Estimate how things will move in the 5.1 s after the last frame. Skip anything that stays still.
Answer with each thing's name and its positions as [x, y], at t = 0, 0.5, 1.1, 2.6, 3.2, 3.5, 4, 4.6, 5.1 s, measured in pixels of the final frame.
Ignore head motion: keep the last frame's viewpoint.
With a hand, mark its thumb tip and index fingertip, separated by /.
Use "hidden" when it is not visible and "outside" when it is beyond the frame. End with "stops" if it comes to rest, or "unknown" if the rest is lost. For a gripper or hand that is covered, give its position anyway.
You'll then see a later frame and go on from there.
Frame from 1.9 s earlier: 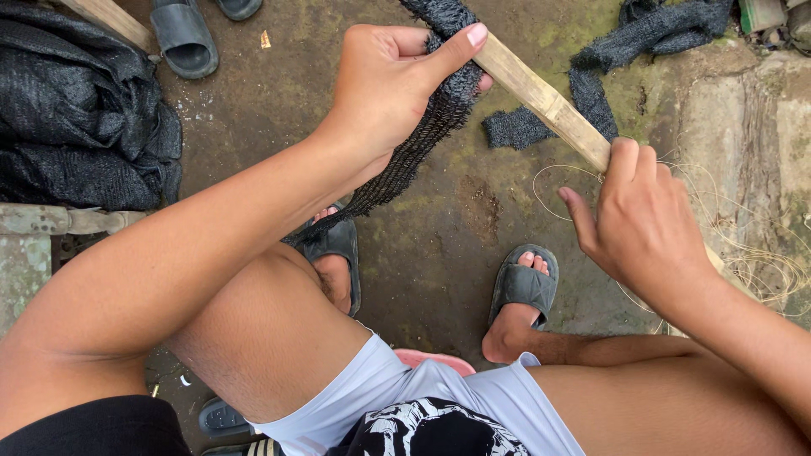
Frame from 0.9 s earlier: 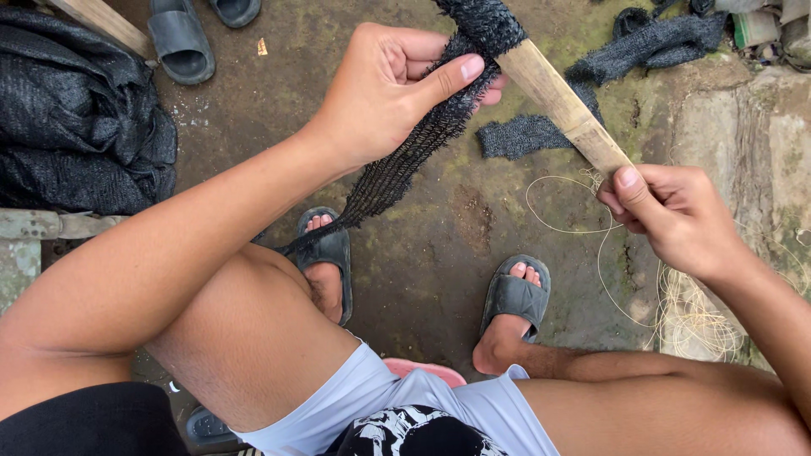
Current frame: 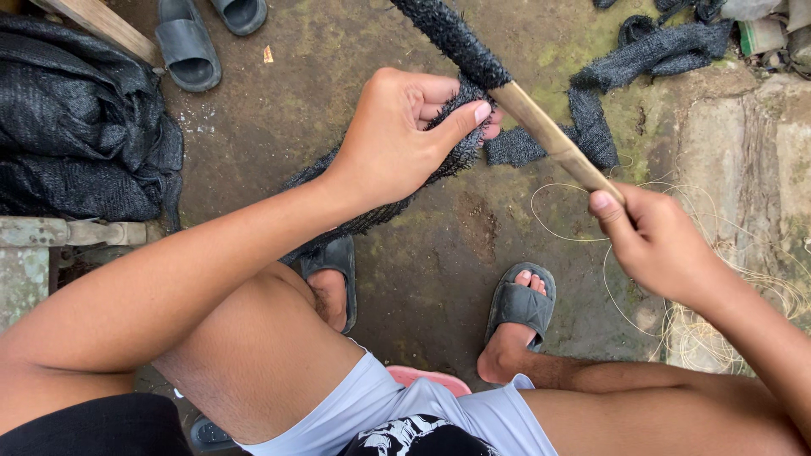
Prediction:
bamboo stick partly wrapped in black mesh: [513, 99] [507, 112] [509, 126] [510, 115] [504, 118] [505, 114] [510, 87] [509, 104] [501, 101]
long black mesh strip: [412, 193] [438, 183] [433, 175] [414, 158] [413, 180] [417, 179] [413, 180] [422, 191] [413, 181]
left hand: [486, 110]/[490, 118] [487, 127]/[466, 137] [488, 108]/[471, 144] [416, 101]/[429, 115] [466, 127]/[412, 146] [466, 131]/[419, 138] [471, 121]/[483, 122] [482, 130]/[492, 131] [473, 120]/[476, 126]
right hand: [594, 198]/[604, 222] [577, 205]/[606, 201] [560, 216]/[584, 226] [584, 190]/[590, 230] [582, 191]/[590, 232] [581, 187]/[587, 230] [580, 175]/[573, 211] [572, 182]/[594, 218] [590, 166]/[609, 174]

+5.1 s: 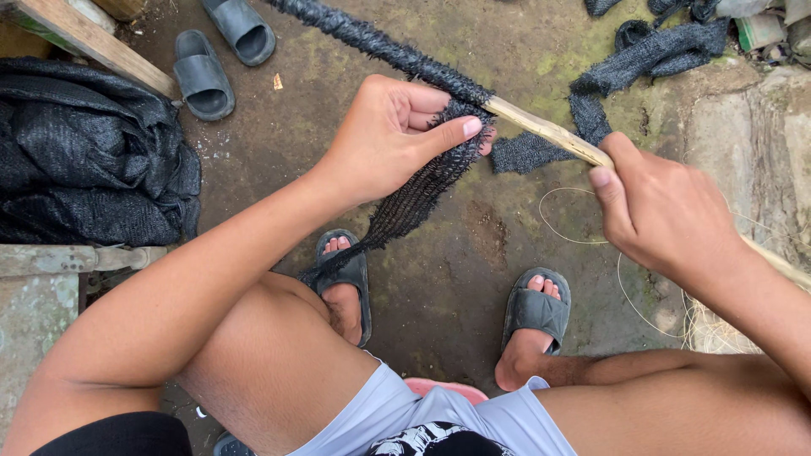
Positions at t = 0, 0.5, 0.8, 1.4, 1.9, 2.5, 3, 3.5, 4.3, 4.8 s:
bamboo stick partly wrapped in black mesh: [502, 109] [492, 104] [506, 131] [536, 159] [544, 157] [560, 153] [559, 149] [541, 134] [554, 139] [572, 117]
long black mesh strip: [421, 190] [414, 180] [425, 196] [481, 223] [475, 220] [480, 230] [498, 227] [518, 202] [462, 197] [460, 206]
left hand: [476, 128]/[479, 134] [462, 96]/[473, 116] [480, 127]/[490, 141] [540, 192]/[513, 198] [535, 187]/[489, 191] [534, 194]/[487, 191] [545, 184]/[510, 185] [539, 164]/[516, 169] [531, 128]/[473, 149] [528, 142]/[543, 136]
right hand: [594, 166]/[614, 173] [576, 159]/[600, 165] [579, 160]/[585, 158] [536, 167]/[530, 149] [544, 155]/[547, 139] [558, 141]/[573, 127] [553, 135]/[576, 123] [539, 125]/[555, 118] [551, 165]/[556, 187] [575, 147]/[550, 167]

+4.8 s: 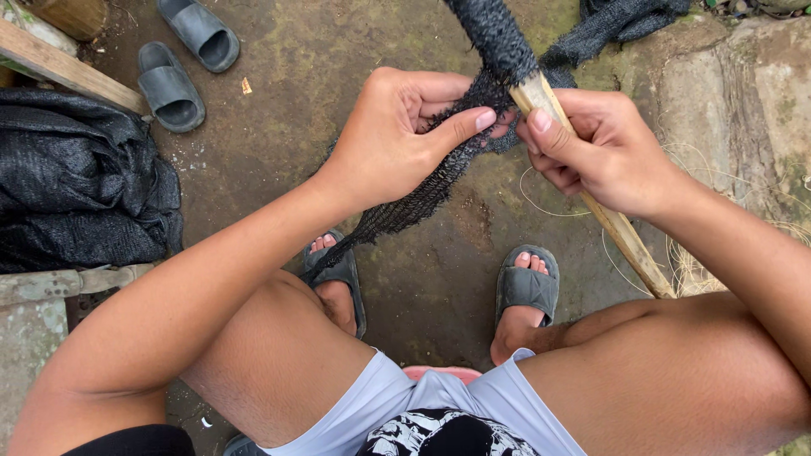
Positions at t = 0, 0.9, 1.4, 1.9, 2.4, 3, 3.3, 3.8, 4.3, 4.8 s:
bamboo stick partly wrapped in black mesh: [530, 89] [517, 84] [506, 86] [494, 90] [510, 139] [511, 159] [509, 156] [505, 159] [511, 152] [521, 141]
long black mesh strip: [428, 190] [441, 194] [441, 192] [427, 182] [429, 198] [435, 212] [426, 210] [428, 219] [428, 219] [437, 210]
left hand: [487, 118]/[502, 110] [486, 113]/[495, 115] [491, 109]/[453, 137] [477, 88]/[465, 117] [475, 146]/[477, 143] [454, 184]/[468, 137] [471, 173]/[470, 150] [470, 177]/[479, 168] [475, 174]/[485, 185] [444, 177]/[434, 169]
right hand: [535, 119]/[516, 142] [512, 114]/[520, 105] [503, 130]/[527, 95] [493, 145]/[508, 87] [528, 170]/[547, 202] [529, 180]/[549, 205] [527, 180]/[538, 201] [527, 184]/[525, 195] [529, 178]/[521, 175] [539, 168]/[531, 166]

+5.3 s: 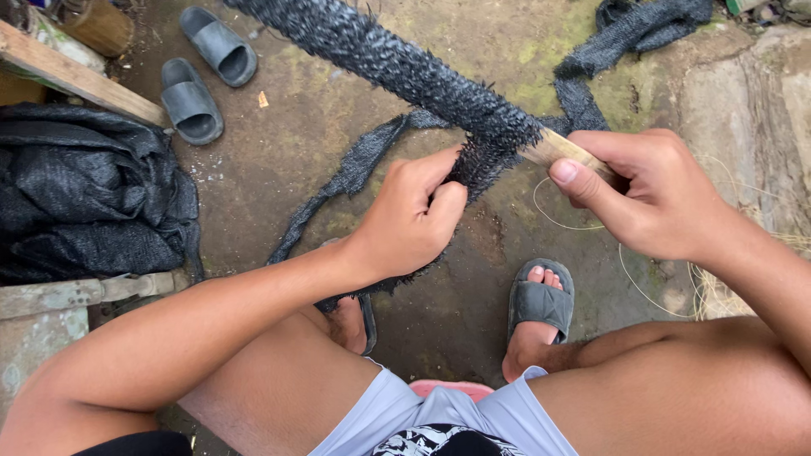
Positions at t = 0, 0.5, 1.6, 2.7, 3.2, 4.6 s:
bamboo stick partly wrapped in black mesh: [539, 142] [539, 131] [519, 140] [510, 135] [509, 133] [518, 158]
long black mesh strip: [469, 180] [470, 183] [476, 215] [475, 195] [474, 190] [472, 196]
left hand: [453, 187]/[456, 190] [456, 198]/[486, 166] [457, 198]/[504, 188] [466, 174]/[502, 161] [472, 194]/[496, 160] [466, 214]/[504, 144]
right hand: [557, 172]/[574, 191] [553, 161]/[568, 179] [536, 168]/[555, 158] [538, 159]/[547, 149] [530, 159]/[565, 136] [557, 189]/[580, 230]

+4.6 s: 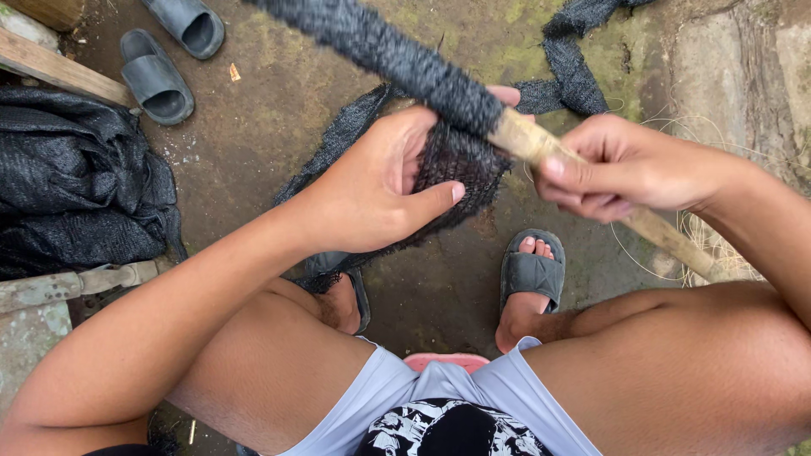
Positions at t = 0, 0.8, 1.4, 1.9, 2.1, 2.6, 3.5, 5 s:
bamboo stick partly wrapped in black mesh: [507, 128] [526, 57] [522, 56] [506, 68] [506, 72] [506, 75] [509, 84] [510, 67]
long black mesh strip: [459, 171] [468, 138] [478, 137] [480, 141] [481, 144] [479, 149] [462, 177] [451, 174]
left hand: [454, 190]/[491, 113] [467, 157]/[491, 101] [479, 156]/[501, 108] [480, 157]/[498, 115] [483, 161]/[493, 129] [482, 166]/[492, 138] [471, 154]/[453, 131] [470, 150]/[493, 103]
right hand: [547, 160]/[572, 201] [573, 103]/[564, 157] [556, 102]/[562, 146] [542, 115]/[567, 137] [540, 121]/[569, 130] [548, 121]/[584, 116] [560, 106]/[557, 100] [572, 95]/[573, 72]

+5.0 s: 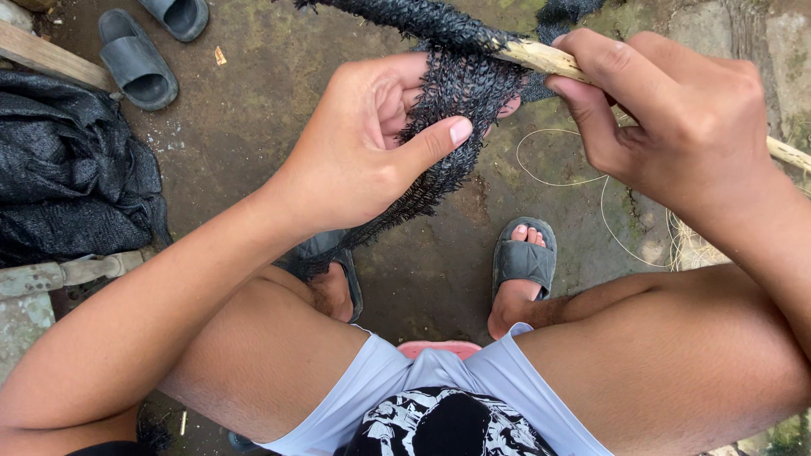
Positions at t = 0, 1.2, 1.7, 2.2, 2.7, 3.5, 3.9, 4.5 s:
bamboo stick partly wrapped in black mesh: [509, 48] [526, 92] [527, 116] [530, 89] [525, 70] [518, 86] [506, 80] [523, 87]
long black mesh strip: [450, 158] [448, 170] [448, 162] [447, 151] [445, 152] [448, 167] [432, 156] [416, 144]
left hand: [469, 133]/[493, 85] [473, 141]/[495, 101] [459, 140]/[465, 127] [458, 135]/[418, 139] [469, 116]/[483, 97] [479, 109]/[467, 120] [474, 78]/[474, 92] [447, 77]/[445, 104]
right hand: [572, 78]/[574, 54] [561, 125]/[583, 116] [563, 147]/[564, 161] [556, 120]/[566, 146] [543, 99]/[577, 106] [570, 118]/[570, 95] [520, 146]/[533, 80] [567, 121]/[569, 167]

